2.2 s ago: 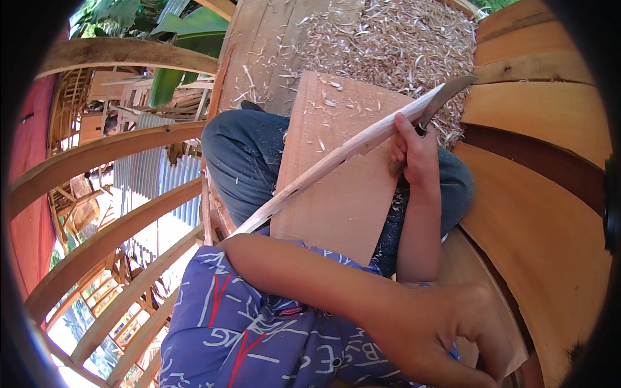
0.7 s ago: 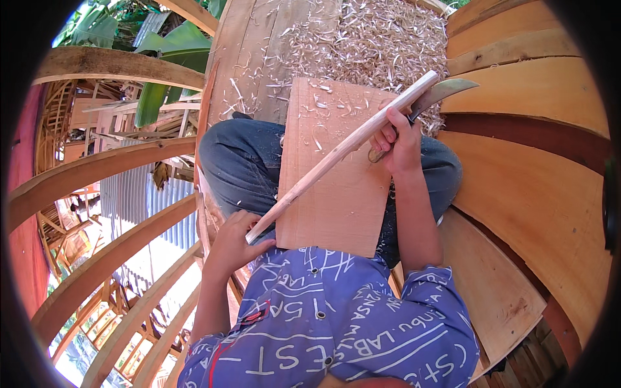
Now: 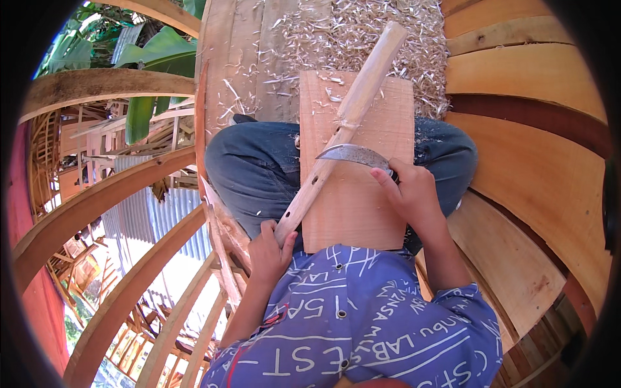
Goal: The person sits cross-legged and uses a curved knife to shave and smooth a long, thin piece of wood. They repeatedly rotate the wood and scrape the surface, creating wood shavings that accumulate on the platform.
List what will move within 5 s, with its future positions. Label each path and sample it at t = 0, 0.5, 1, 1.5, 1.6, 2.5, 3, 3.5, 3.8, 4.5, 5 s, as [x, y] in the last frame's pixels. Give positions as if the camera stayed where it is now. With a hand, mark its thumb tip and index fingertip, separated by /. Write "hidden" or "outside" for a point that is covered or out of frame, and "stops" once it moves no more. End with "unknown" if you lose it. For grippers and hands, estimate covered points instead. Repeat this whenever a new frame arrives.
long thin wooden stick: [344, 131] [333, 125] [332, 125] [331, 121] [329, 124] [342, 131] [330, 133] [332, 131] [330, 138] [332, 141] [324, 140]
curved knife: [367, 157] [367, 127] [341, 141] [371, 107] [333, 159] [367, 134] [337, 173] [388, 124] [346, 155] [383, 112] [337, 163]
right hand: [374, 171]/[390, 176] [374, 139]/[395, 148] [354, 147]/[374, 151] [379, 123]/[392, 133] [346, 166]/[364, 164] [373, 151]/[391, 157] [342, 184]/[366, 183] [394, 141]/[412, 150] [353, 168]/[375, 172] [387, 129]/[405, 141] [347, 174]/[371, 174]

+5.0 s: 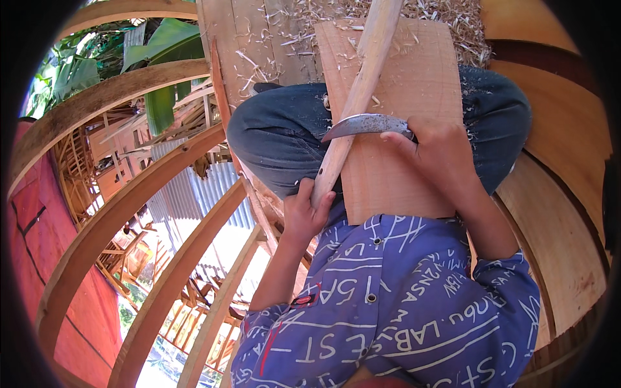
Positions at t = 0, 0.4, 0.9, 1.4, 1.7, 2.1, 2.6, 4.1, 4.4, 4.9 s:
long thin wooden stick: [359, 97] [355, 93] [361, 89] [358, 97] [374, 88] [363, 93] [361, 93] [345, 83] [342, 87] [343, 80]
curved knife: [376, 123] [392, 77] [375, 124] [385, 86] [470, 26] [375, 131] [459, 21] [427, 14] [363, 105] outside
left hand: [333, 191]/[316, 190] [333, 188]/[318, 184] [332, 189]/[318, 185] [325, 187]/[321, 188] [330, 187]/[319, 186] [340, 188]/[320, 186] [344, 186]/[323, 187] [348, 177]/[326, 182] [351, 175]/[330, 180] [349, 169]/[327, 173]
right hand: [388, 136]/[416, 134] [406, 85]/[433, 90] [383, 138]/[411, 134] [392, 101]/[423, 101] [462, 44]/[478, 70] [383, 145]/[413, 142] [454, 38]/[476, 59] [435, 29]/[462, 51] [371, 120]/[404, 107] [441, 3]/[466, 24]

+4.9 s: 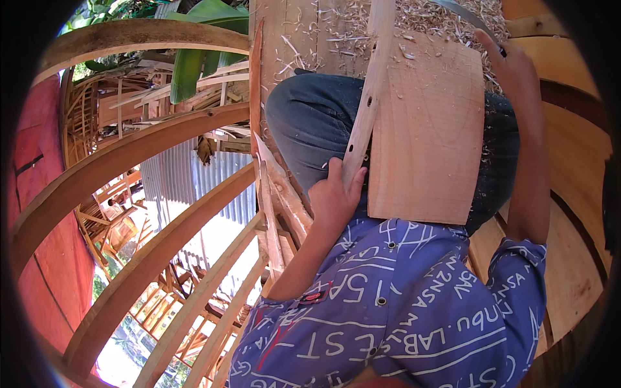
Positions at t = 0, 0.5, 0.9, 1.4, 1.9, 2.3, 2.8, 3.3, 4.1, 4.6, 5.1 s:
long thin wooden stick: [374, 85] [417, 43] [510, 75] [485, 55] [473, 64] [416, 62] [301, 111] [401, 125] [442, 107] [435, 123] [423, 123]
curved knife: [475, 21] [454, 103] [515, 97] [474, 128] [457, 130] [528, 97] [516, 130] [559, 107] [449, 127] [475, 99] [470, 108]
left hand: [364, 170]/[342, 170] [392, 163]/[371, 152] [465, 188]/[457, 165] [447, 177]/[449, 176] [431, 193]/[433, 194] [397, 196]/[419, 197] [457, 153]/[452, 121] [338, 153]/[329, 132] [400, 183]/[394, 180] [400, 195]/[391, 192] [385, 200]/[380, 197]
right hand: [472, 33]/[490, 57] [442, 124]/[440, 117] [481, 117]/[472, 96] [476, 146]/[464, 162] [454, 146]/[476, 151] [523, 112]/[515, 134] [476, 148]/[463, 141] [529, 111]/[516, 122] [450, 144]/[469, 150] [476, 116]/[496, 135] [472, 124]/[488, 140]

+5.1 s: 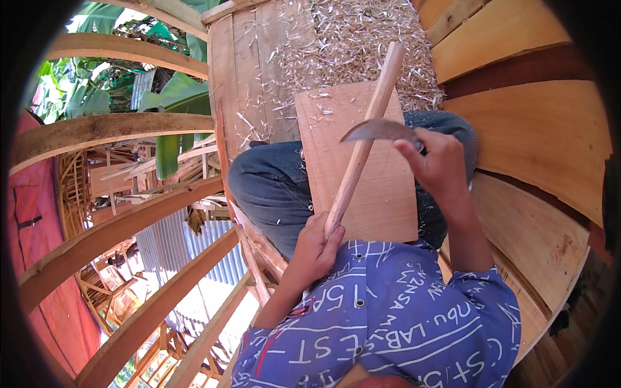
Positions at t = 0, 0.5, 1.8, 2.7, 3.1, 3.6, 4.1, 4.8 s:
long thin wooden stick: [359, 157] [364, 164] [357, 166] [354, 169] [372, 175] [363, 185] [329, 172] [363, 181]
curved knife: [390, 130] [449, 89] [387, 140] [382, 146] [420, 90] [462, 39] [356, 146] [435, 66]
left hand: [342, 230]/[338, 229] [342, 243]/[339, 241] [341, 237]/[339, 232] [340, 239]/[337, 238] [350, 245]/[346, 242] [337, 255]/[334, 252] [322, 247]/[321, 250] [332, 257]/[330, 257]
right hand: [392, 143]/[418, 150] [447, 104]/[456, 123] [386, 153]/[420, 150] [383, 157]/[415, 156] [419, 102]/[448, 117] [455, 59]/[461, 89] [358, 162]/[392, 157] [434, 83]/[445, 102]

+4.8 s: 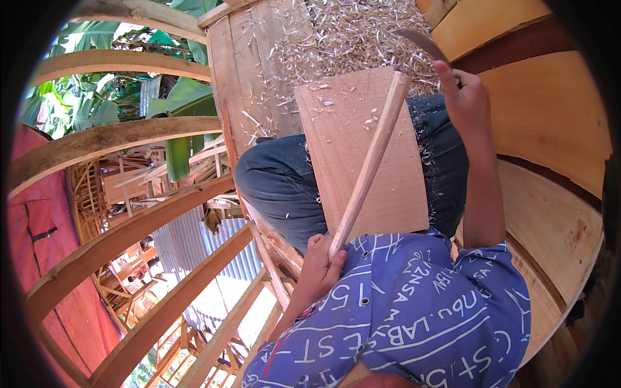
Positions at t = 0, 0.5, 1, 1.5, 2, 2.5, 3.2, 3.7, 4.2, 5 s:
long thin wooden stick: [369, 170] [351, 161] [361, 164] [361, 168] [363, 168] [359, 170] [359, 166] [354, 170] [370, 170] [337, 162]
curved knife: [432, 49] [380, 121] [408, 74] [430, 45] [388, 102] [464, 43] [399, 103] [385, 122] [419, 62] [364, 134]
left hand: [341, 248]/[339, 247] [334, 240]/[338, 246] [336, 242]/[341, 248] [335, 249]/[338, 252] [337, 244]/[338, 248] [337, 247]/[336, 249] [342, 239]/[337, 241] [338, 241]/[333, 244] [345, 242]/[339, 242] [322, 235]/[334, 246]
right hand: [431, 66]/[446, 86] [382, 136]/[420, 129] [406, 87]/[443, 101] [422, 70]/[439, 91] [396, 114]/[420, 115] [456, 59]/[459, 84] [401, 115]/[430, 121] [390, 131]/[412, 135] [422, 77]/[439, 95] [369, 146]/[402, 141]

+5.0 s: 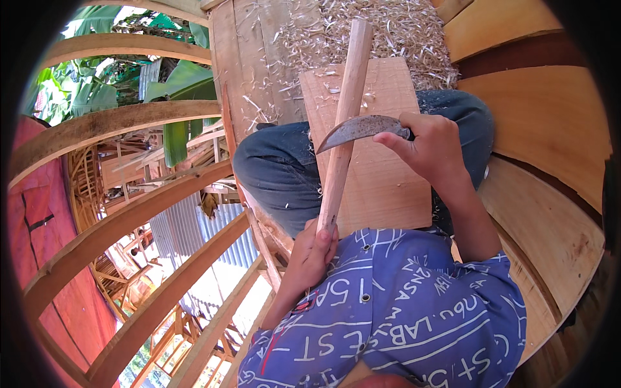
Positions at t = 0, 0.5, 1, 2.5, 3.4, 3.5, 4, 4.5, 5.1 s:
long thin wooden stick: [341, 153] [358, 153] [315, 158] [326, 148] [363, 146] [327, 146] [352, 139] [324, 138] [339, 134]
curved knife: [371, 126] [398, 82] [433, 47] [382, 132] [451, 49] [416, 95] [369, 152] [395, 105] [365, 141]
left hand: [323, 229]/[334, 240] [333, 237]/[341, 242] [307, 232]/[325, 241] [312, 211]/[333, 222] [334, 219]/[351, 232] [305, 207]/[331, 221] [327, 205]/[346, 223] [294, 203]/[327, 224] [307, 206]/[342, 224]
right hand: [375, 139]/[409, 135] [393, 100]/[426, 102] [434, 65]/[446, 83] [378, 147]/[411, 137] [444, 64]/[457, 86] [412, 109]/[436, 116] [365, 169]/[411, 144] [391, 122]/[417, 123] [358, 160]/[406, 131]

